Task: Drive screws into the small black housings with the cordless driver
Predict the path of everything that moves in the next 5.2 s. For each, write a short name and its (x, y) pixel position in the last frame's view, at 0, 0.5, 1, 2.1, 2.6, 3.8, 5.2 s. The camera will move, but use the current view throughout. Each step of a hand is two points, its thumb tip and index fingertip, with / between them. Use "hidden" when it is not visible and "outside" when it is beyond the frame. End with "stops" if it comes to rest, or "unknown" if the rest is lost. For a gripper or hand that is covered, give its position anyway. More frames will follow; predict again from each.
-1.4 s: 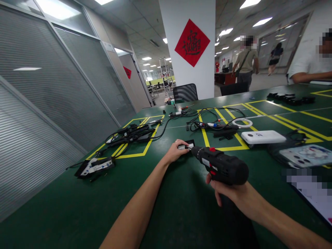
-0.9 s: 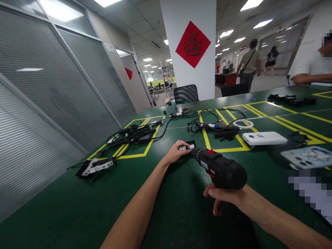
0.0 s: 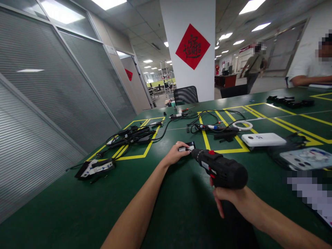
black and red cordless driver: (222, 169) (222, 168) (222, 167) (222, 167) (222, 167) (228, 172) (225, 169)
right hand: (215, 192)/(211, 189) (216, 191)/(210, 183) (216, 191)/(213, 187) (215, 191)/(213, 188) (215, 190)/(213, 189) (218, 189)/(214, 183) (217, 184)/(215, 186)

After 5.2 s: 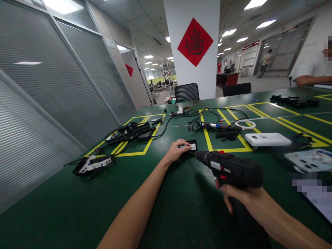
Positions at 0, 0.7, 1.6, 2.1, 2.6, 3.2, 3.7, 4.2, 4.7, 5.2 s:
right hand: (221, 184)/(219, 187) (214, 187)/(214, 193) (219, 189)/(215, 190) (218, 188)/(216, 192) stops

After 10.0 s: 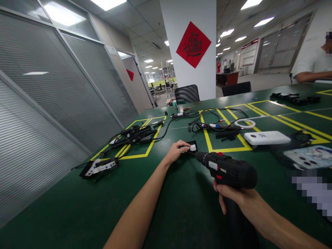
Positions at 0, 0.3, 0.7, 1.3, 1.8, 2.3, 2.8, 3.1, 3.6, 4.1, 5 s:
right hand: (217, 183)/(215, 190) (218, 184)/(213, 186) (216, 182)/(215, 189) (216, 182)/(215, 190) (216, 184)/(216, 191) (213, 184)/(217, 202) (213, 185)/(210, 192) (212, 185)/(211, 196) (213, 184)/(211, 189) (214, 185)/(211, 192) (216, 186)/(212, 188)

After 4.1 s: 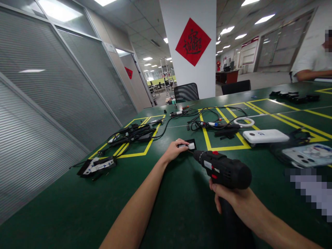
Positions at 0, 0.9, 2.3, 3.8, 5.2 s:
black and red cordless driver: (224, 169) (227, 171) (222, 166) (203, 187) (202, 188)
left hand: (188, 148)/(190, 145) (188, 148)/(190, 145) (188, 149)/(190, 144) (189, 155)/(192, 145) (192, 155)/(193, 140)
right hand: (211, 183)/(209, 190) (213, 184)/(210, 186) (209, 181)/(207, 188) (217, 209)/(206, 169) unknown

